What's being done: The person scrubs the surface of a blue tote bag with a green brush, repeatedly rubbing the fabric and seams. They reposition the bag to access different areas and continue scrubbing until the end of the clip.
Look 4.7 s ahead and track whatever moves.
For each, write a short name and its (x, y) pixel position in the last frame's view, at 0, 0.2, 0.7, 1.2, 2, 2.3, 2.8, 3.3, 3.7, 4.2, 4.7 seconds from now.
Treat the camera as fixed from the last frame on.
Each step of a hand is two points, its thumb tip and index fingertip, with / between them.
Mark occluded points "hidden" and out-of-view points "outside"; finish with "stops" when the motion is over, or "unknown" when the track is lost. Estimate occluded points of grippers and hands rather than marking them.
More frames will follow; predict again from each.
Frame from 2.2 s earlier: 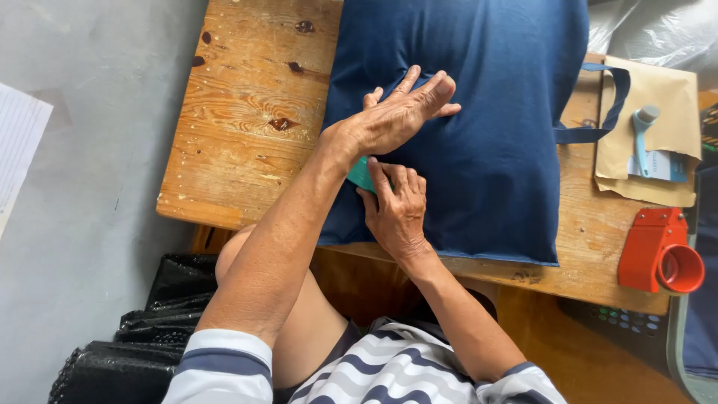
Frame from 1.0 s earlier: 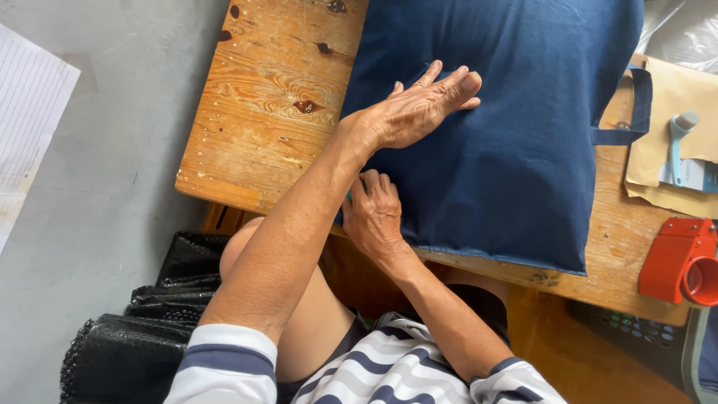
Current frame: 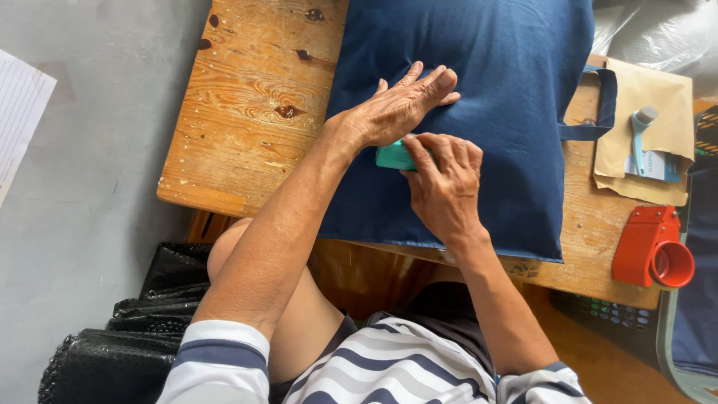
blue tote bag: (460, 112) (460, 110) (456, 109) (457, 107) (461, 109) (461, 108) (466, 108) (470, 100) (466, 102) (467, 96) (466, 96)
green brush: (398, 156) (388, 177) (385, 257) (452, 172) (449, 261) (493, 174) (500, 260) (528, 163) (543, 228) (550, 133) (554, 152)
left hand: (449, 77)/(459, 98) (455, 96)/(450, 85) (453, 145)/(464, 93) (449, 139)/(465, 98) (475, 150)/(463, 97) (480, 150)/(496, 101) (478, 155)/(495, 104) (478, 155)/(499, 104) (475, 158)/(498, 107) (479, 150)/(496, 104) (480, 153)/(500, 106)
right hand: (404, 159)/(406, 139) (389, 185)/(389, 166) (393, 269)/(380, 242) (454, 182)/(457, 162) (457, 279)/(443, 246) (502, 182)/(497, 161) (511, 277)/(495, 250) (513, 163)/(566, 144) (530, 229)/(573, 213) (549, 136)/(576, 107) (538, 162)/(562, 138)

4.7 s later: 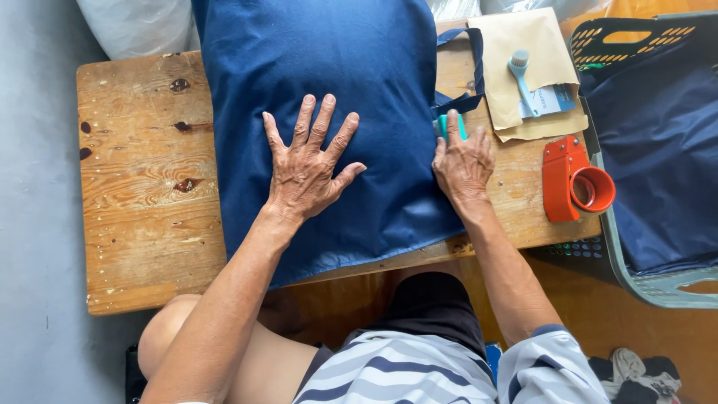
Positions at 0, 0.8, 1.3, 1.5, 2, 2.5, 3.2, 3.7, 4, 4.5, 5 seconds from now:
blue tote bag: (325, 118) (320, 97) (320, 92) (315, 90) (324, 107) (332, 135) (323, 141) (321, 141) (327, 141) (300, 148) (316, 143)
green brush: (451, 127) (403, 72) (400, 15) (399, 41) (436, 58) (418, 62) (366, 74) (353, 77) (266, 109) (272, 79) (302, 267)
left hand: (365, 163)/(359, 116) (368, 159)/(363, 111) (364, 161)/(357, 112) (365, 163)/(358, 114) (271, 116)/(190, 81) (342, 204)/(320, 232) (280, 116)/(292, 91) (238, 90)/(244, 64) (220, 90)/(227, 58) (164, 62)/(213, 52) (257, 101)/(260, 80)
right hand: (440, 141)/(452, 111) (404, 80)/(406, 56) (401, 19)/outside (398, 48)/(401, 29) (433, 60)/(454, 32) (417, 74)/(425, 34) (368, 96)/(382, 55) (357, 94)/(367, 55) (286, 136)/(269, 91) (280, 102)/(281, 59) (322, 272)/(294, 251)

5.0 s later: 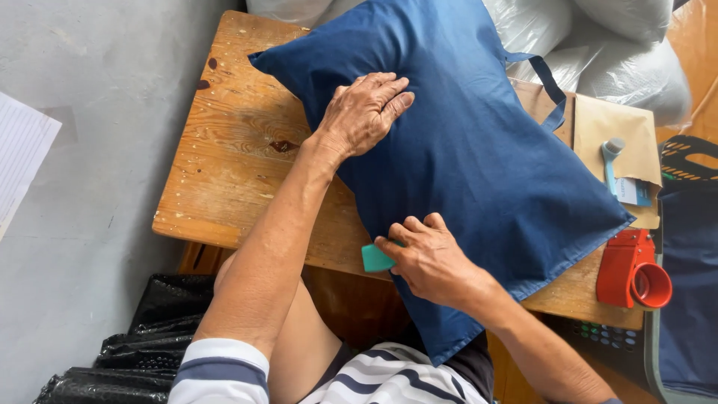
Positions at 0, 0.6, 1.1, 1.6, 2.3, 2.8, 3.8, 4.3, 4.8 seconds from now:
blue tote bag: (438, 151) (435, 156) (434, 146) (437, 124) (429, 126) (432, 122) (434, 130) (437, 121) (441, 134)
green brush: (379, 257) (418, 272) (515, 223) (507, 147) (414, 216) (370, 172) (461, 204) (441, 202) (431, 222)
left hand: (410, 98)/(408, 81) (426, 121)/(409, 72) (351, 63)/(309, 31) (300, 89)/(260, 121) (329, 124)/(328, 135) (335, 121)/(332, 131) (401, 191)/(384, 198) (413, 181)/(393, 181) (391, 198)/(383, 195)
right hand: (395, 268)/(379, 241) (431, 285)/(422, 259) (507, 232)/(531, 210) (502, 166)/(528, 128) (428, 211)/(420, 213) (386, 169)/(373, 172) (455, 219)/(472, 186) (439, 216)/(445, 189) (436, 235)/(434, 211)

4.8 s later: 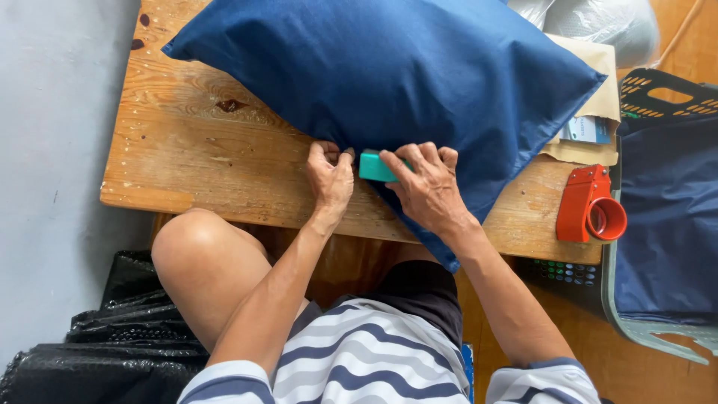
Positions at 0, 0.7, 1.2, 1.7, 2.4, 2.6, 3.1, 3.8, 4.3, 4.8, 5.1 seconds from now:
blue tote bag: (393, 79) (394, 81) (385, 55) (381, 60) (386, 57) (383, 45) (383, 75) (380, 82) (377, 78) (383, 80) (381, 82)
green brush: (380, 167) (440, 243) (412, 137) (387, 174) (440, 191) (422, 158) (483, 157) (461, 99) (524, 162) (440, 145) (383, 116)
left hand: (348, 151)/(339, 149) (338, 149)/(333, 153) (328, 120)/(321, 123) (352, 132)/(339, 133) (361, 133)/(346, 132) (361, 148)/(346, 146) (388, 165)/(375, 173) (319, 171)/(323, 176) (321, 176)/(324, 179) (321, 172)/(328, 186) (321, 173)/(328, 188)
right hand: (387, 180)/(380, 155) (446, 261)/(441, 229) (408, 155)/(422, 121) (393, 190)/(388, 166) (438, 210)/(445, 174) (413, 174)/(435, 148) (465, 163)/(517, 135) (444, 112)/(463, 72) (507, 167)/(530, 143) (420, 154)/(461, 122) (366, 131)/(379, 98)

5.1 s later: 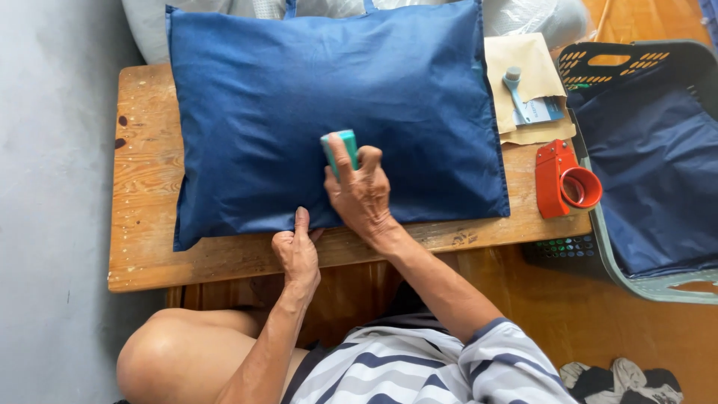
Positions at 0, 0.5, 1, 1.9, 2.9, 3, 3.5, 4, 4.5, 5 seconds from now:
blue tote bag: (337, 121) (328, 119) (335, 117) (333, 120) (333, 120) (327, 121) (325, 130) (334, 126) (326, 130) (321, 117)
green brush: (340, 151) (503, 171) (293, 199) (317, 181) (451, 190) (445, 167) (408, 120) (265, 143) (358, 139) (306, 52)
left hand: (303, 214)/(314, 226) (303, 220)/(308, 221) (292, 212)/(310, 223) (312, 213)/(313, 215) (293, 207)/(281, 207) (314, 207)/(304, 215) (340, 171)/(341, 165) (217, 133)/(180, 156) (222, 146)/(196, 180) (281, 168)/(295, 195)
right hand: (330, 168)/(330, 138) (486, 180)/(504, 153) (301, 211)/(282, 189) (313, 201)/(311, 172) (445, 193)/(472, 163) (439, 171)/(463, 141) (399, 135)/(427, 91) (270, 164)/(262, 129) (357, 152)/(370, 119) (320, 75)/(305, 26)

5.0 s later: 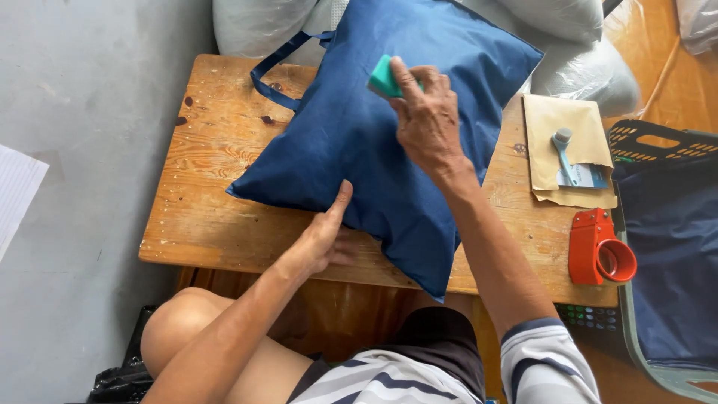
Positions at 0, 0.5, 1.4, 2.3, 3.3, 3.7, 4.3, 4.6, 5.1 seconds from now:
blue tote bag: (387, 140) (388, 143) (401, 134) (402, 130) (400, 129) (399, 135) (392, 138) (394, 138) (395, 129)
green brush: (389, 79) (417, 94) (469, 122) (399, 283) (367, 111) (412, 54) (364, 138) (341, 194) (364, 40)
left hand: (346, 181)/(341, 207) (450, 12)/(444, 2) (458, 49)/(453, 73) (464, 109)/(453, 70) (379, 70)/(354, 85) (409, 73)/(420, 23) (358, 152)/(379, 123) (337, 211)/(359, 182) (369, 50)/(375, 25)
right hand: (395, 101)/(396, 56) (410, 83)/(407, 70) (471, 140)/(485, 102) (406, 291)/(394, 265) (372, 132)/(382, 102) (429, 79)/(425, 69) (427, 82)/(428, 62) (427, 83)/(429, 61) (434, 84)/(437, 62)

